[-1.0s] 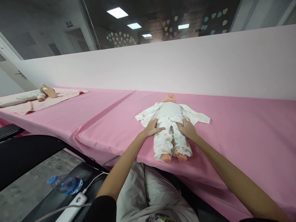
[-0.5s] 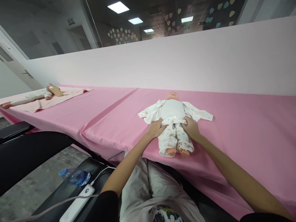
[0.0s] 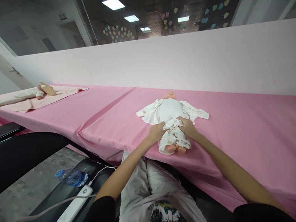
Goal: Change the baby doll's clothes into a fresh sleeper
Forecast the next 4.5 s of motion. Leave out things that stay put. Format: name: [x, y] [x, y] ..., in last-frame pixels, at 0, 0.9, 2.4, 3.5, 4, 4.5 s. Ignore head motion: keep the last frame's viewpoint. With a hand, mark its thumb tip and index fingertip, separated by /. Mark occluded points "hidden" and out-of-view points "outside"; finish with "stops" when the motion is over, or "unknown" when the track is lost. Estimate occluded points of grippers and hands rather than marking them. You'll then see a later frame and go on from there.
white patterned baby pants: [173, 135] [173, 139] [175, 204] [187, 191] [193, 186] [187, 176]
left hand: [169, 128]/[165, 127] [174, 148]/[170, 136] outside/[159, 209] [158, 188]/[151, 195] [159, 171]/[151, 171] [176, 188]/[162, 162]
right hand: [179, 125]/[175, 121] [179, 137]/[178, 129] [194, 220]/[190, 207] [224, 183]/[215, 186] [214, 168]/[224, 173] [196, 175]/[195, 166]

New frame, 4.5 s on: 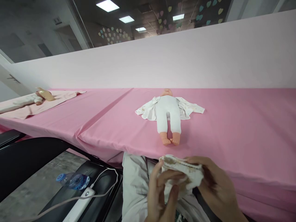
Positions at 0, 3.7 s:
white patterned baby pants: [182, 172] [190, 201]
right hand: [191, 171]/[189, 162] [191, 195]/[190, 194]

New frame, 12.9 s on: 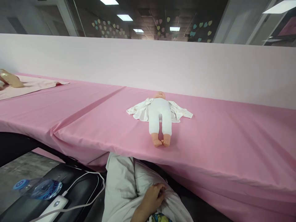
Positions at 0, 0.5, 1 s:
left hand: [162, 195]/[168, 191] [163, 195]/[168, 192] [160, 154]/[164, 157]

